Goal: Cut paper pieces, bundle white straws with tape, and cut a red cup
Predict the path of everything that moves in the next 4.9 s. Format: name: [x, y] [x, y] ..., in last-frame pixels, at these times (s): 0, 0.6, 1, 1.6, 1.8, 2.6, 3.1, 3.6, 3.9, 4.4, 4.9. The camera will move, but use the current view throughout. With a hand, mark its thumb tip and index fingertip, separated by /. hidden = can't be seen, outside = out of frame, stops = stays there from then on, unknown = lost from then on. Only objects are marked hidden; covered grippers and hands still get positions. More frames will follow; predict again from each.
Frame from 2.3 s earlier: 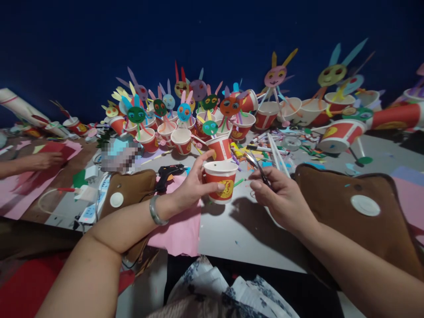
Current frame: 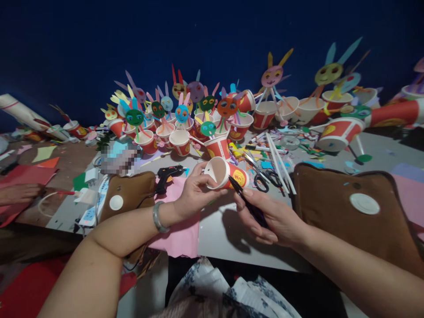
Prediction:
red paper cup with yellow emblem: [225, 175] [225, 177] [224, 182] [223, 184] [222, 182] [223, 188] [221, 193] [217, 195] [215, 196] [215, 198] [213, 200]
black-handled cutting tool: [249, 202] [249, 196] [252, 194] [252, 198] [252, 199] [250, 199] [251, 199] [253, 199] [253, 201] [252, 202] [252, 205]
left hand: [228, 190]/[214, 194] [227, 188]/[216, 191] [223, 184]/[214, 189] [222, 184]/[207, 189] [222, 185]/[206, 189] [221, 186]/[205, 190] [220, 186]/[212, 187] [219, 184]/[214, 179] [219, 186]/[214, 179] [218, 189]/[213, 180] [218, 191]/[215, 181]
right hand: [241, 187]/[239, 207] [241, 185]/[241, 203] [244, 182]/[245, 203] [243, 185]/[244, 207] [243, 185]/[244, 206] [243, 186]/[246, 208] [242, 187]/[252, 210] [244, 189]/[253, 211] [243, 189]/[252, 213] [243, 192]/[253, 215] [242, 196]/[261, 219]

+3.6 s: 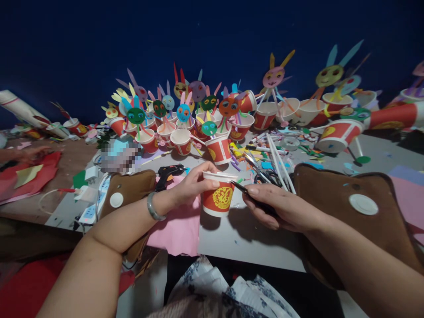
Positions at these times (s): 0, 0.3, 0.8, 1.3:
right hand: [246, 189]/[254, 210] [245, 189]/[253, 212] [244, 191]/[254, 214] [244, 195]/[262, 218]

